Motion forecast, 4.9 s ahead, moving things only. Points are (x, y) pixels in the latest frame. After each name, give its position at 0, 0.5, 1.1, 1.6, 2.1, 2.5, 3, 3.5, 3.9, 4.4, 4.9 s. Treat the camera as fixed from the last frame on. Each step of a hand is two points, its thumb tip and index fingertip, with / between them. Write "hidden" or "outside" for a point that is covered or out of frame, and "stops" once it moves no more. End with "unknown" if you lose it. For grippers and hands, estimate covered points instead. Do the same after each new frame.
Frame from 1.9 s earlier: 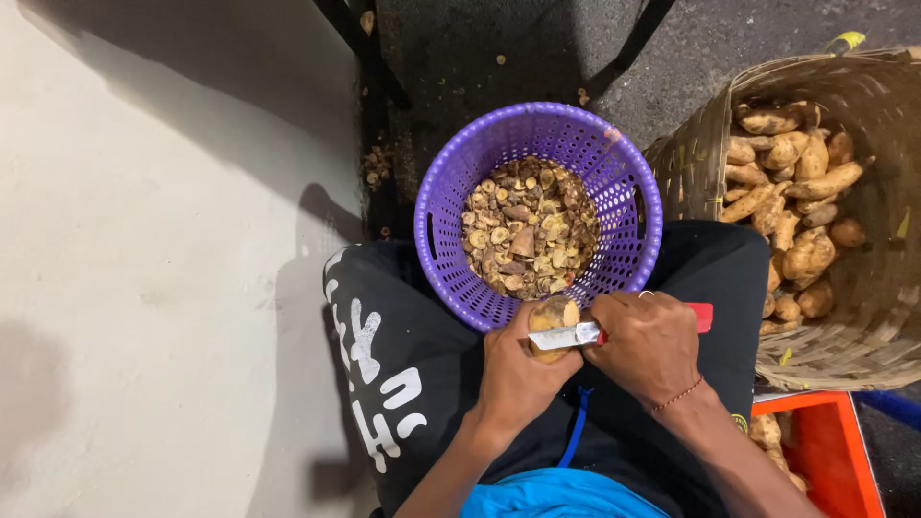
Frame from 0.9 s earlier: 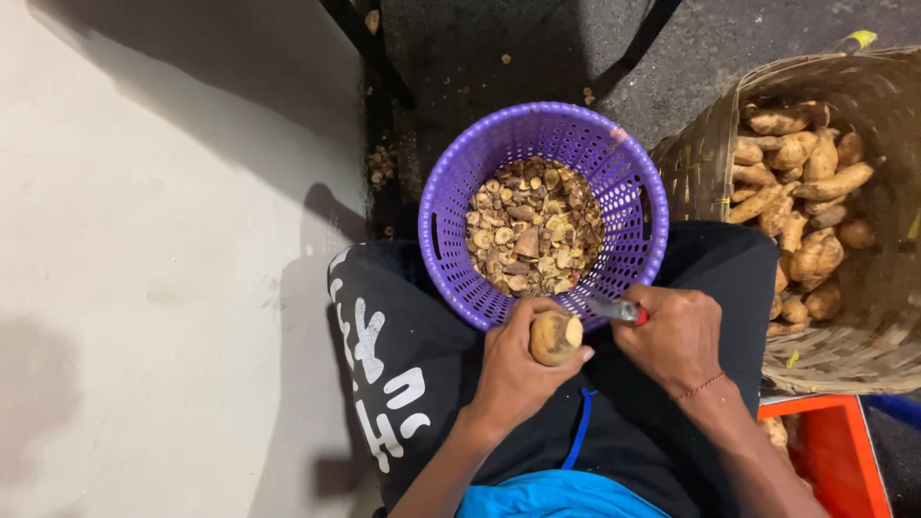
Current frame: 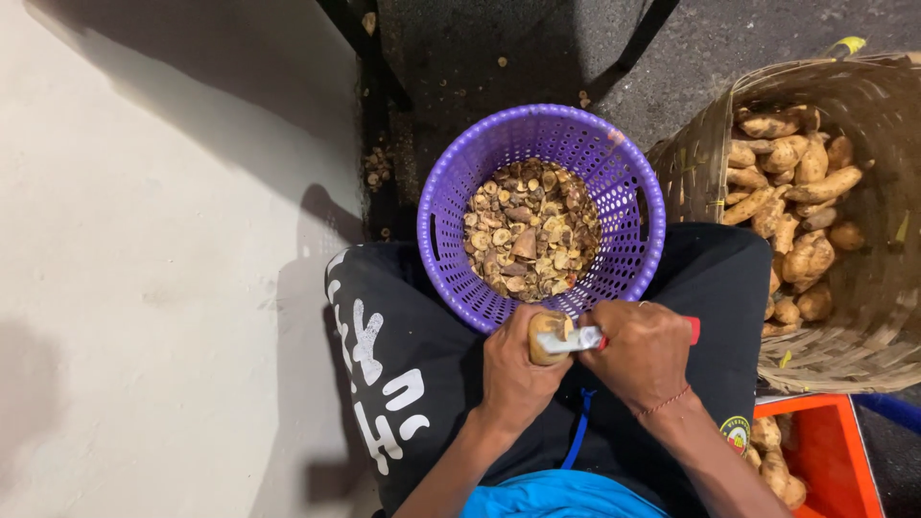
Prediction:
red-handled utility knife: (604, 338) (635, 306) (613, 334) (601, 341) (606, 332) (602, 331) (632, 299) (605, 343) (600, 345) (602, 336) (649, 300)
short, thick sweet potato: (548, 337) (547, 331) (549, 328) (549, 332) (549, 341) (544, 339) (553, 371) (553, 330) (552, 328) (551, 338) (560, 357)
left hand: (568, 346)/(550, 324) (594, 357)/(547, 325) (581, 355)/(566, 322) (575, 362)/(566, 334) (576, 364)/(568, 346) (568, 362)/(561, 338) (576, 413)/(571, 383) (573, 349)/(557, 323) (572, 347)/(551, 322) (564, 354)/(551, 330) (578, 371)/(562, 339)
right hand: (585, 319)/(604, 338) (626, 301)/(639, 324) (600, 320)/(612, 332) (592, 323)/(609, 339) (586, 315)/(597, 328) (586, 321)/(602, 328) (612, 295)/(631, 307) (586, 335)/(606, 342) (589, 335)/(606, 346) (595, 322)/(606, 336) (640, 300)/(649, 308)

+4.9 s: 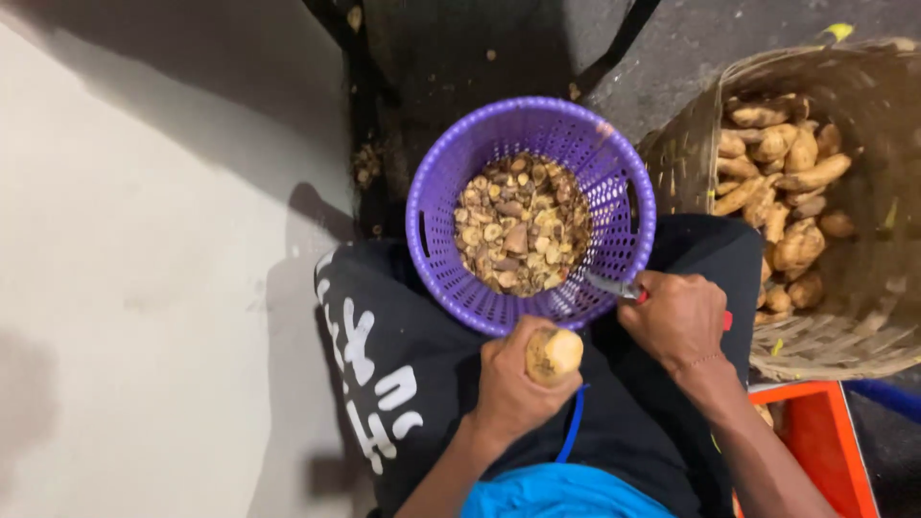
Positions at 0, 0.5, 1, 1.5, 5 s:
red-handled utility knife: (642, 295) (651, 303) (622, 323) (602, 343) (731, 318)
short, thick sweet potato: (553, 355) (530, 327) (522, 310) (524, 293) hidden
left hand: (572, 368)/(554, 336) (561, 326)/(538, 304) (499, 287)/(524, 279) (489, 273)/(530, 252) unknown
right hand: (632, 295)/(642, 303) (627, 308)/(638, 325) (573, 315)/(578, 337) (555, 337)/(543, 334) (686, 286)/(686, 283)

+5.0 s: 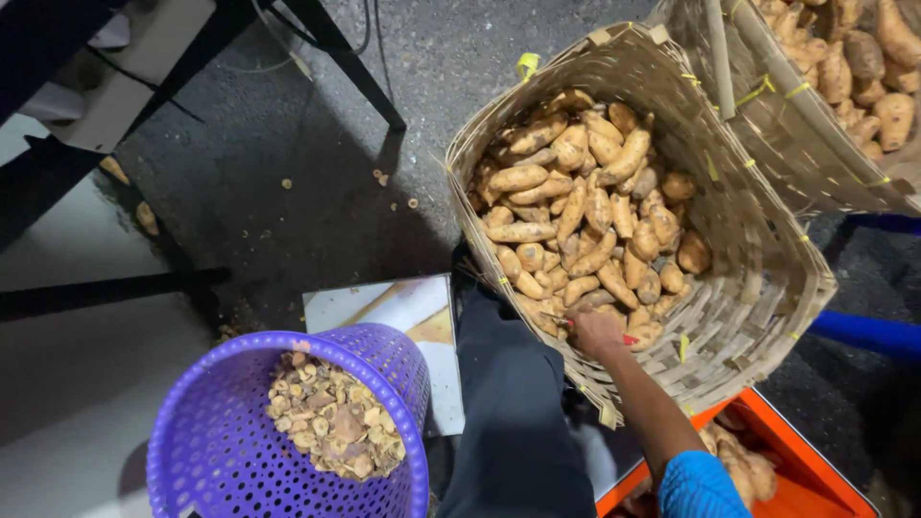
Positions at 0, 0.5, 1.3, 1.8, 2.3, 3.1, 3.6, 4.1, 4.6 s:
red-handled utility knife: (627, 340) (672, 316) outside outside outside outside outside outside outside
long, bent sweet potato: hidden (615, 310) outside outside outside outside outside outside outside
right hand: (571, 327)/(572, 319) (634, 311)/(660, 306) outside outside outside outside/(286, 503) outside outside outside

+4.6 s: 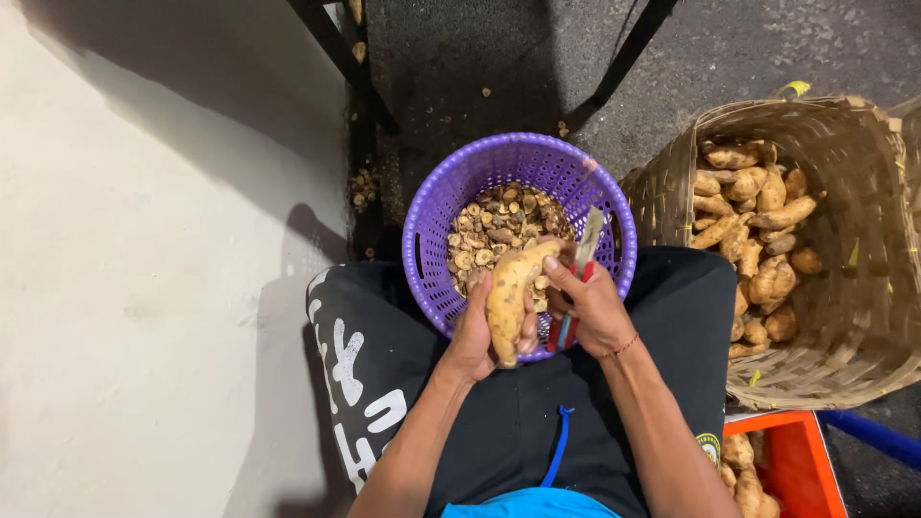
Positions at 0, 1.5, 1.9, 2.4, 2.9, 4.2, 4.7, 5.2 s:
red-handled utility knife: (580, 273) (589, 278) (614, 274) (621, 273) (588, 299) (585, 342) (587, 339) (609, 310)
long, bent sweet potato: (509, 285) (527, 313) (532, 268) (533, 276) (524, 306) (526, 373) (528, 376) (528, 387)
left hand: (485, 270)/(533, 306) (540, 323)/(540, 280) (533, 283)/(544, 295) (523, 279)/(542, 292) (547, 310)/(538, 289) (561, 354)/(536, 350) (567, 348)/(539, 348) (562, 362)/(534, 367)
right hand: (543, 258)/(542, 253) (541, 272)/(560, 258) (568, 253)/(588, 248) (576, 256)/(591, 250) (531, 299)/(546, 276) (564, 325)/(581, 342) (576, 313)/(586, 341) (599, 305)/(610, 314)

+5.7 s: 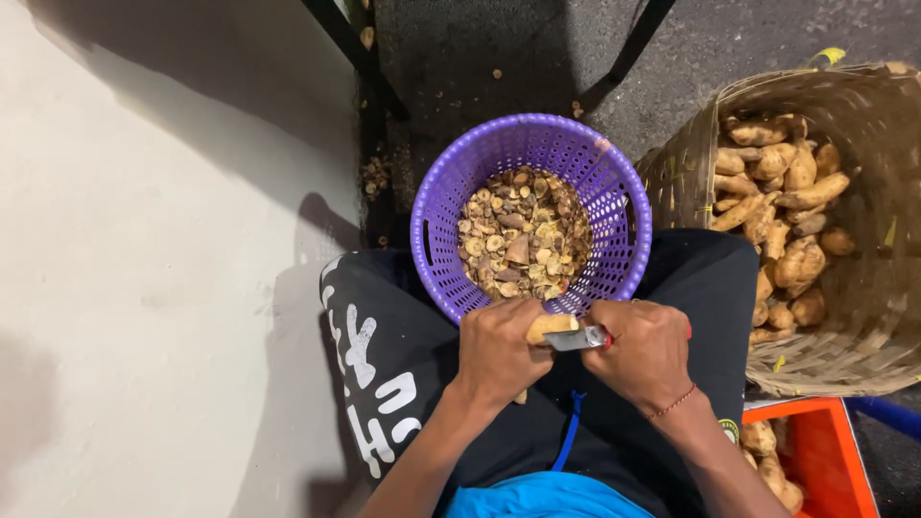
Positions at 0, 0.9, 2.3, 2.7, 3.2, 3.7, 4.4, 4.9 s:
red-handled utility knife: (606, 337) (623, 335) (619, 303) (615, 284) (615, 297) (600, 295) (587, 322) (597, 315)
long, bent sweet potato: (532, 345) (543, 363) (537, 301) (540, 286) (543, 335) (537, 348) (528, 357) (528, 363)
left hand: (556, 332)/(535, 331) (574, 339)/(543, 342) (556, 309)/(543, 306) (542, 308)/(520, 300) (571, 336)/(566, 284) (562, 341)/(545, 304) (557, 343)/(551, 322) (562, 340)/(549, 332)
right hand: (588, 332)/(604, 342) (598, 322)/(612, 339) (602, 304)/(617, 318) (571, 264)/(576, 284) (558, 301)/(556, 277) (578, 289)/(594, 299) (577, 314)/(583, 318) (578, 308)/(589, 315)

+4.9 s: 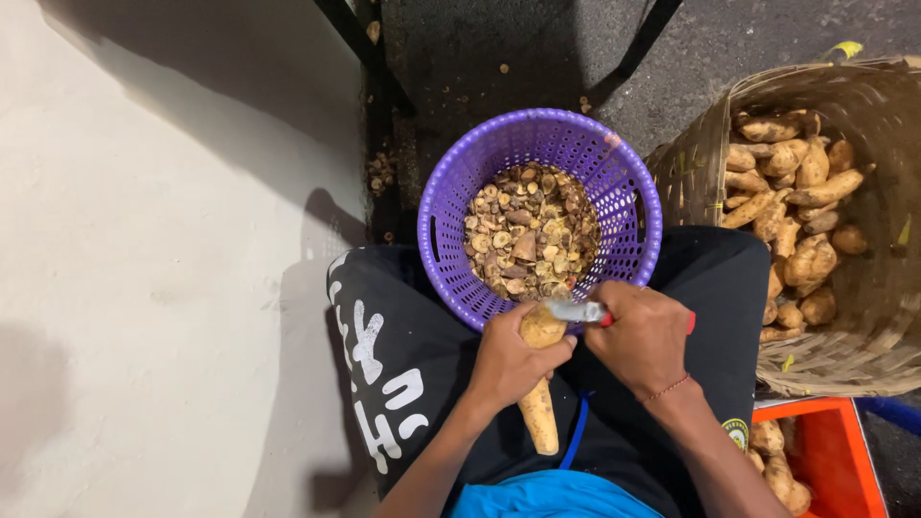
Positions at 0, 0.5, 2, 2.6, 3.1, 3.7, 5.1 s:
red-handled utility knife: (606, 314) (598, 322) (601, 324) (619, 337) (609, 339) (654, 316) (645, 323)
long, bent sweet potato: (537, 363) (540, 367) (543, 385) (550, 368) (549, 360) (552, 383) (560, 405)
left hand: (571, 339)/(558, 331) (574, 346)/(560, 333) (568, 369)/(551, 362) (565, 352)/(558, 329) (561, 347)/(547, 329) (574, 376)/(561, 341) (589, 399)/(581, 369)
right hand: (587, 307)/(598, 314) (589, 312)/(599, 322) (581, 299)/(604, 325) (603, 325)/(623, 342) (598, 326)/(612, 341) (644, 310)/(657, 327) (638, 323)/(646, 329)

